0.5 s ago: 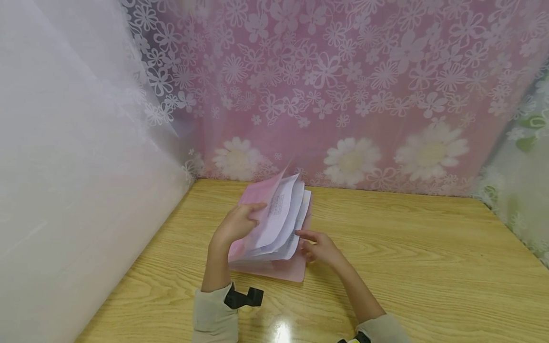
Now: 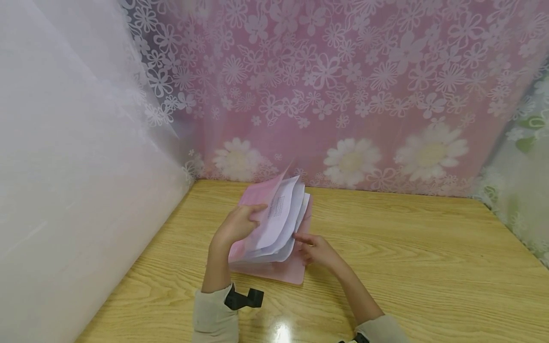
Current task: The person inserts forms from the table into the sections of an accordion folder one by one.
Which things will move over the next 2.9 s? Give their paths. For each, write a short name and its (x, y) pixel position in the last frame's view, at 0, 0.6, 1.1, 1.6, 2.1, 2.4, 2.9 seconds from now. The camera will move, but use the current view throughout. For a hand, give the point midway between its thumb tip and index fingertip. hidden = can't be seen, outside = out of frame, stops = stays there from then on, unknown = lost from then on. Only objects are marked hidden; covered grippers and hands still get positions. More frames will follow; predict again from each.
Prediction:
left hand: (269, 214) (272, 215) (288, 217) (313, 232) (319, 249) (322, 263) (318, 245)
right hand: (302, 240) (312, 231) (322, 224) (325, 227) (321, 232) (322, 237) (323, 237)

